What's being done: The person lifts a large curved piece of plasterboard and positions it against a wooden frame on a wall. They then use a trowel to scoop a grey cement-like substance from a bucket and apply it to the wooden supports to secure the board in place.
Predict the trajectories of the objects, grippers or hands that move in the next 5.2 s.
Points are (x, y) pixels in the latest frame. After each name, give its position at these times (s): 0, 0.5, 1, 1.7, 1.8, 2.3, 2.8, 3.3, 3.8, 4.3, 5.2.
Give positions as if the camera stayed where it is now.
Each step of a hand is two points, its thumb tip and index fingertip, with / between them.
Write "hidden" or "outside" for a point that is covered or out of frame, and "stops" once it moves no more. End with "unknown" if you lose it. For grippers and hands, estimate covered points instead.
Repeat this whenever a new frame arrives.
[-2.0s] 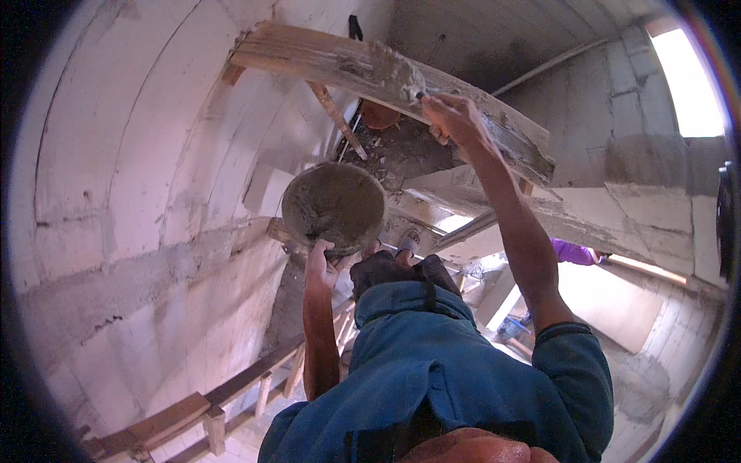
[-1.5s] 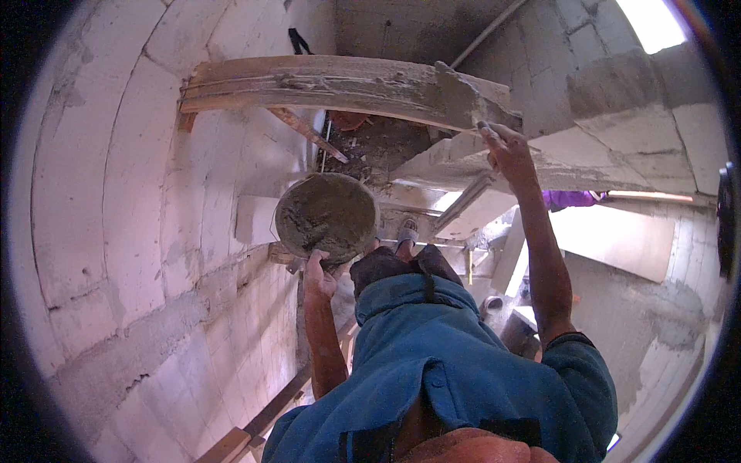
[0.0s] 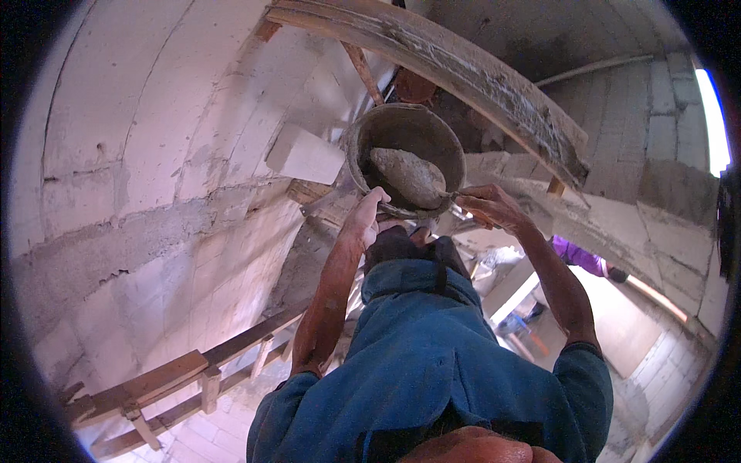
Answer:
round bucket of grey mortar: (406, 160) (381, 113) (354, 157) (352, 162) (358, 160) (404, 163) (391, 150) (361, 133) (351, 172) (373, 171) (425, 181)
pointed metal trowel: (421, 183) (406, 30) outside (368, 7) (398, 35) (417, 172) (423, 152) (377, 11) (379, 28) (509, 93) (421, 207)
left hand: (384, 194)/(388, 194) (368, 148)/(370, 151) (349, 195)/(355, 190) (343, 198)/(347, 194) (350, 195)/(350, 191) (384, 194)/(384, 192) (375, 183)/(379, 184) (352, 171)/(357, 171) (344, 204)/(349, 201) (358, 203)/(362, 199) (406, 209)/(401, 204)
right hand: (461, 200)/(467, 212) (447, 53)/(454, 64) (338, 5)/outside (395, 33)/(399, 25) (427, 68)/(429, 68) (436, 192)/(439, 186) (479, 170)/(469, 173) (404, 36)/(404, 21) (392, 39)/(397, 54) (523, 133)/(519, 133) (448, 225)/(443, 217)

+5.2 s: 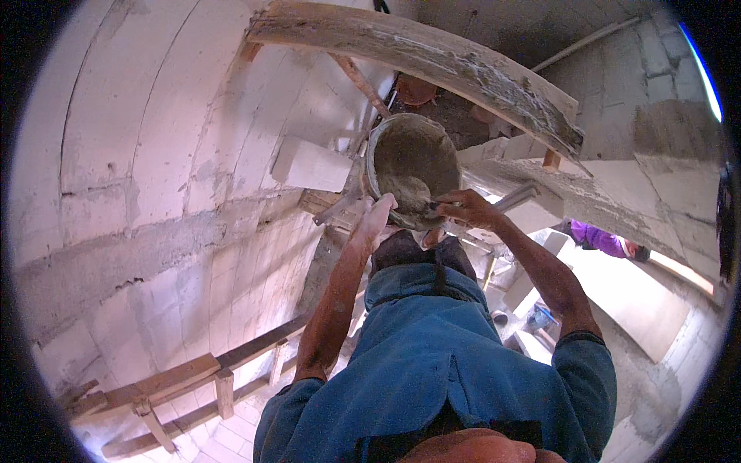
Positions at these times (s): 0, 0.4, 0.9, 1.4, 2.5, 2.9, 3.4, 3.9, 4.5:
round bucket of grey mortar: (412, 170) (383, 143) (351, 148) (340, 187) (354, 182) (351, 184) (377, 171) (419, 177) (440, 174)
pointed metal trowel: (415, 198) (402, 128) (262, 9) (292, 4) (289, 21) (381, 51) (513, 119) (453, 173) (455, 189)
left hand: (396, 200)/(392, 197) (373, 180)/(375, 177) (349, 191)/(352, 186) (341, 222)/(345, 216) (345, 219)/(353, 215) (344, 217)/(349, 212) (360, 202)/(363, 197) (389, 200)/(388, 203) (406, 195)/(409, 197)
right hand: (443, 212)/(439, 206) (466, 132)/(463, 140) (283, 20)/(285, 9) (305, 19)/(312, 15) (292, 51)/(295, 42) (397, 94)/(393, 77) (525, 158)/(527, 140) (465, 213)/(467, 202) (495, 226)/(485, 215)

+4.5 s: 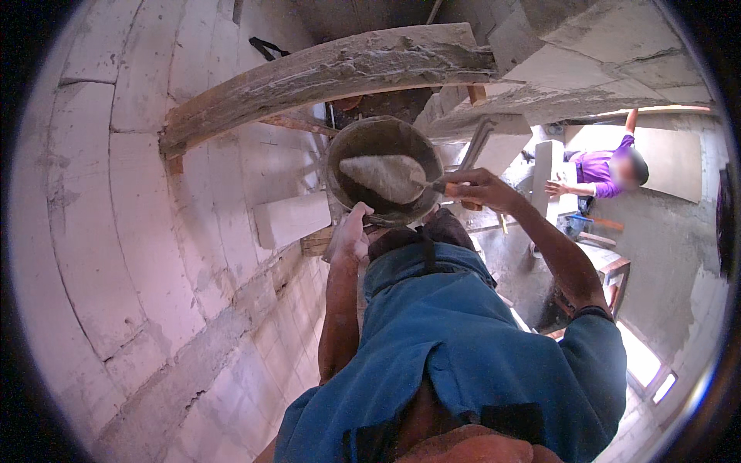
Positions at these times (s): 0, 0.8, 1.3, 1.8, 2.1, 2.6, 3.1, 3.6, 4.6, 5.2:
round bucket of grey mortar: (383, 171) (376, 175) (372, 177) (373, 181) (370, 183) (386, 180) (383, 181) (354, 160) (344, 182) (343, 177)
pointed metal trowel: (399, 179) (499, 68) (475, 73) (462, 59) (454, 88) (422, 182) (393, 210) (415, 76) (440, 64) (290, 71)
left hand: (365, 208)/(370, 207) (360, 210)/(364, 208) (355, 210)/(358, 208) (357, 213)/(361, 212) (355, 215)/(359, 213) (366, 212)/(368, 215) (365, 216)/(365, 220) (348, 197)/(355, 193) (342, 214)/(346, 209) (342, 209)/(349, 207)
right hand: (454, 190)/(441, 184) (531, 107)/(526, 87) (468, 121)/(485, 107) (459, 112)/(455, 105) (460, 133)/(447, 140) (451, 209)/(453, 206) (417, 215)/(418, 209) (466, 94)/(466, 92) (464, 86)/(468, 95) (317, 93)/(321, 84)

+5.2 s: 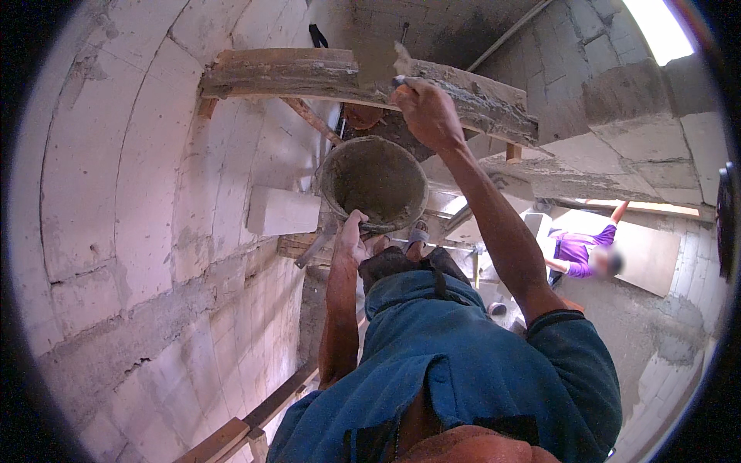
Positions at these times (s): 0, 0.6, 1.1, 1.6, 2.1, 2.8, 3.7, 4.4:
round bucket of grey mortar: (374, 184) (379, 181) (397, 198) (384, 174) (343, 182) (328, 206) (412, 193) (428, 188)
pointed metal trowel: (383, 67) (432, 178) (411, 217) (418, 150) (271, 65) (345, 67) (433, 189) (475, 176)
left hand: (364, 213)/(368, 215) (357, 209)/(352, 212) (381, 222)/(365, 226) (375, 210)/(373, 205) (346, 214)/(348, 211) (329, 237)/(331, 234) (390, 216)/(381, 220) (405, 214)/(405, 213)
right hand: (400, 98)/(403, 92) (471, 207)/(466, 194) (436, 224)/(436, 218) (476, 164)/(466, 161) (304, 63)/(304, 49) (379, 83)/(376, 72) (457, 216)/(451, 202) (518, 208)/(508, 199)

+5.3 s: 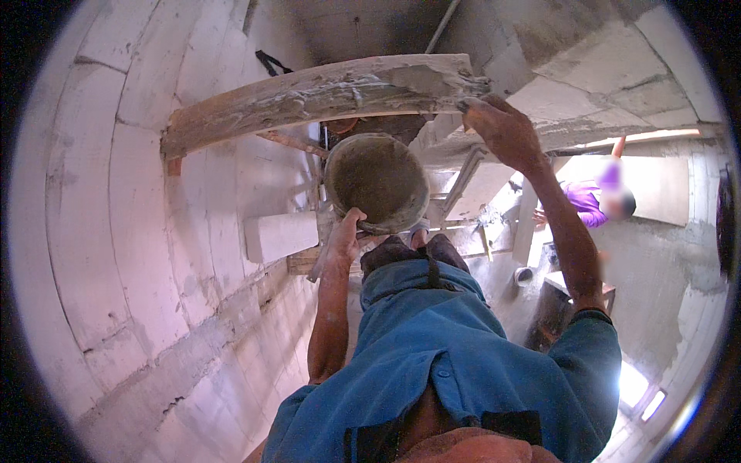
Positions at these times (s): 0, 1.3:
round bucket of grey mortar: (376, 183) (335, 191)
pointed metal trowel: (445, 93) (365, 178)
left hand: (361, 211)/(364, 211) (327, 224)/(326, 224)
right hand: (474, 123)/(471, 111) (403, 194)/(399, 183)

